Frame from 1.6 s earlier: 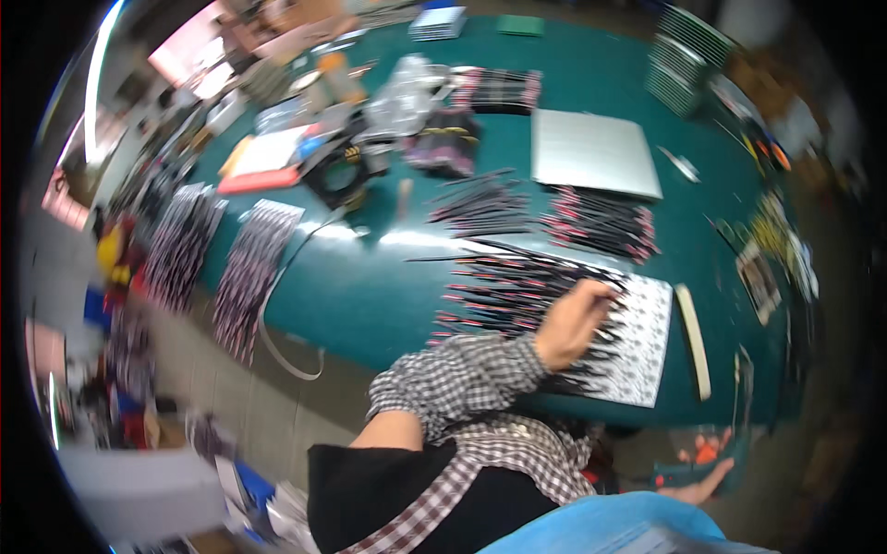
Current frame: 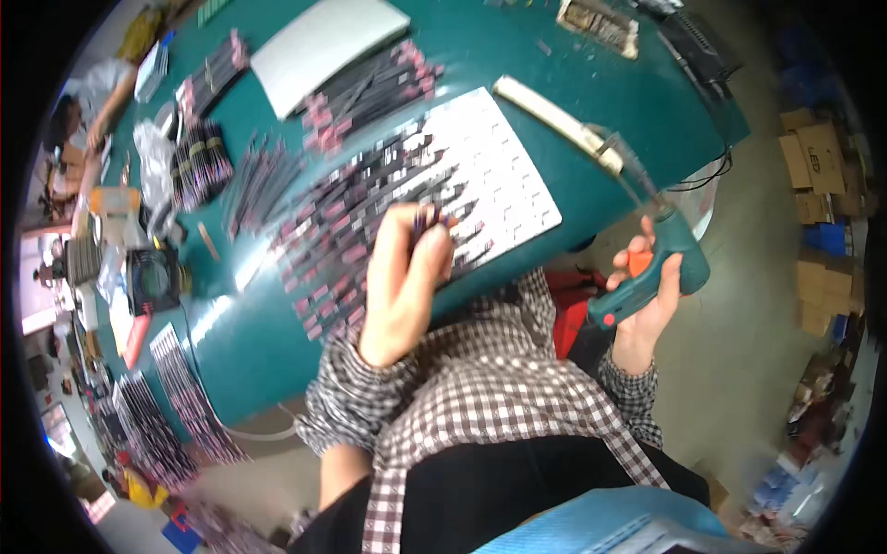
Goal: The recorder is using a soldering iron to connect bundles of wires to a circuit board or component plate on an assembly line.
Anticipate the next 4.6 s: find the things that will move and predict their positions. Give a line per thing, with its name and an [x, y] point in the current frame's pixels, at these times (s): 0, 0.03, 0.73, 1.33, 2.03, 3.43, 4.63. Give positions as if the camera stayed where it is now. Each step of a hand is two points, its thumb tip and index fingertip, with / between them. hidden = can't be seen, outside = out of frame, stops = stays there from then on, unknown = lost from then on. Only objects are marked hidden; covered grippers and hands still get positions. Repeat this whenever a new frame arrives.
teal soldering gun with orange trigger: [668, 252] [672, 250] [640, 252] [633, 232] [608, 228] [594, 245] [609, 293]
small bunch of black wires: [425, 222] [428, 226] [395, 218] [449, 233] [512, 252] [448, 255] [451, 236]
left hand: [430, 241]/[437, 230] [437, 239]/[441, 220] [418, 208]/[417, 205] [543, 261]/[533, 243] [529, 257]/[524, 254] [471, 250]/[464, 251] [462, 241]/[447, 244]
right hand: [682, 257]/[646, 223] [679, 257]/[643, 223] [639, 253]/[615, 227] [571, 256]/[577, 230] [552, 241]/[559, 228] [551, 243]/[548, 243] [590, 301]/[584, 277]

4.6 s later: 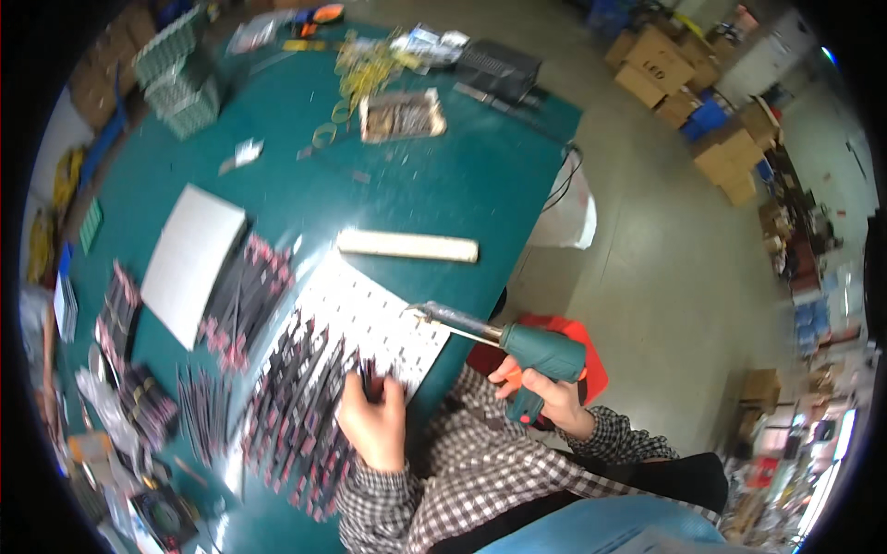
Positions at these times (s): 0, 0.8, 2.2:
teal soldering gun with orange trigger: [538, 355] [557, 216] [525, 184]
small bunch of black wires: [371, 382] [387, 365] [366, 380]
left hand: [384, 381]/[372, 391] [401, 375]/[388, 376] [384, 377]/[370, 373]
right hand: [524, 373]/[508, 353] [565, 211]/[529, 199] [529, 172]/[486, 168]

